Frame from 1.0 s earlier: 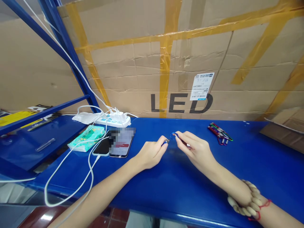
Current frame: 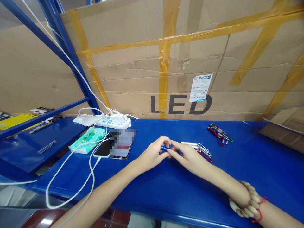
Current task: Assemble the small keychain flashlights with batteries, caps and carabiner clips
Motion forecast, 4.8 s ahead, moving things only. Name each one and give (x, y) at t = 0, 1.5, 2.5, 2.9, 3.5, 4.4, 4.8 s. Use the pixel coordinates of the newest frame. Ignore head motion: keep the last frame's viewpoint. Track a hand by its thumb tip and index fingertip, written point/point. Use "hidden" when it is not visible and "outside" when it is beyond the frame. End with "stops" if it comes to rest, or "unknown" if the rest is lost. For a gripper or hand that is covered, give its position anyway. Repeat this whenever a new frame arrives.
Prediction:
blue keychain flashlight: (165, 149) (170, 152) stops
left hand: (170, 152)/(170, 146) (157, 133)/(163, 136) (158, 134)/(164, 137) (158, 135)/(164, 138) (159, 134)/(165, 139) stops
right hand: (168, 150)/(163, 145) (166, 151)/(170, 161) (164, 156)/(165, 160) (163, 156)/(164, 159) (164, 156)/(162, 157) stops

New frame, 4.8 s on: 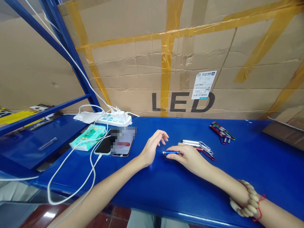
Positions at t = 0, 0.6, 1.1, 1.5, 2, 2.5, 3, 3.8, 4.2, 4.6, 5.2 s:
blue keychain flashlight: (171, 153) (171, 151) (184, 153) (192, 151) (193, 151) (193, 151) (193, 151) hidden hidden hidden hidden
red keychain flashlight: hidden hidden hidden hidden hidden (211, 129) (211, 129) (176, 135) (176, 136) (174, 141) (171, 146)
left hand: (161, 133)/(168, 138) (161, 133)/(168, 139) (161, 133)/(167, 139) (161, 132)/(168, 139) (161, 132)/(167, 139) (158, 130)/(164, 136) (161, 134)/(165, 142) (171, 130)/(174, 132) (170, 130)/(170, 140) (161, 127)/(165, 138) (163, 129)/(167, 141)
right hand: (165, 155)/(164, 154) (166, 152)/(164, 153) (183, 154)/(180, 153) (194, 153)/(190, 149) (197, 138)/(200, 138) (214, 132)/(213, 131) (212, 132)/(214, 132) (175, 139)/(170, 137) (175, 138)/(169, 139) (173, 139)/(168, 143) (167, 149)/(164, 144)

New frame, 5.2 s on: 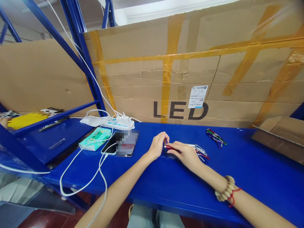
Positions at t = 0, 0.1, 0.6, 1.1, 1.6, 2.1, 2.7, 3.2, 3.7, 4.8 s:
red keychain flashlight: (171, 148) (171, 146) (172, 145) (173, 147) (172, 145) (172, 146) (172, 147) (173, 147) (172, 147) (184, 156)
left hand: (165, 132)/(167, 142) (161, 130)/(166, 140) (163, 132)/(168, 135) stops
right hand: (167, 149)/(165, 146) (168, 148)/(165, 144) (168, 147)/(166, 145) (167, 148)/(166, 147) (168, 146)/(166, 145) (168, 146)/(166, 146) (166, 149)/(166, 148) (167, 147)/(166, 147) (167, 148)/(166, 148) (185, 159)/(184, 156)

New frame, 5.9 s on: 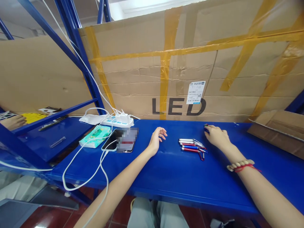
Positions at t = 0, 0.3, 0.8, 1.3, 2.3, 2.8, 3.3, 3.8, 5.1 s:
purple keychain flashlight: hidden hidden (206, 130) (205, 132) (206, 132) (190, 121) (171, 140) stops
left hand: (160, 128)/(165, 132) (160, 128)/(166, 132) (160, 128)/(165, 132) (160, 128)/(166, 132) (160, 128)/(166, 133) (164, 129)/(168, 137) (173, 132)/(170, 144) (167, 128)/(167, 140) (157, 126)/(161, 134)
right hand: (206, 131)/(204, 128) (205, 133)/(204, 132) (204, 133)/(204, 129) (207, 134)/(202, 127) (204, 133)/(203, 131) (189, 123)/(186, 116) (170, 143)/(164, 136) (170, 139)/(166, 135) (168, 140)/(166, 138)

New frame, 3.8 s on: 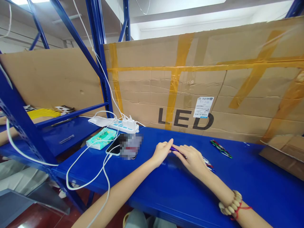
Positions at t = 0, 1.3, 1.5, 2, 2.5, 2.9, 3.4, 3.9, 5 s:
left hand: (173, 139)/(171, 151) (163, 136)/(166, 144) (164, 137)/(167, 145) (166, 137)/(171, 145) stops
right hand: (175, 151)/(171, 146) (173, 152)/(171, 149) (173, 151)/(171, 150) (171, 153)/(170, 153) (172, 153)/(170, 151) (172, 153)/(169, 151) (172, 154)/(170, 151) (171, 155)/(169, 152) (173, 154)/(172, 158)

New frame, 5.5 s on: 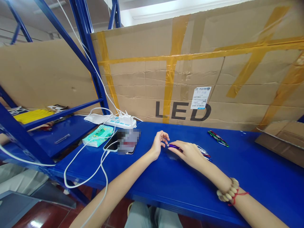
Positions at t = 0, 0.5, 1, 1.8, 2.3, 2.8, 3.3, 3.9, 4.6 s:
purple keychain flashlight: (174, 146) (173, 147) (185, 157) (191, 158) (193, 159) (193, 159) (193, 159) hidden hidden
green keychain flashlight: (215, 136) (215, 136) (215, 136) (215, 136) (211, 136) (207, 136) (206, 130) (180, 132) (176, 141)
right hand: (170, 148)/(169, 147) (172, 146)/(169, 149) (182, 158)/(185, 160) (190, 156)/(190, 152) (199, 136)/(204, 132) (209, 139)/(207, 139) (206, 133)/(204, 129) (182, 134)/(176, 128) (172, 143)/(172, 140)

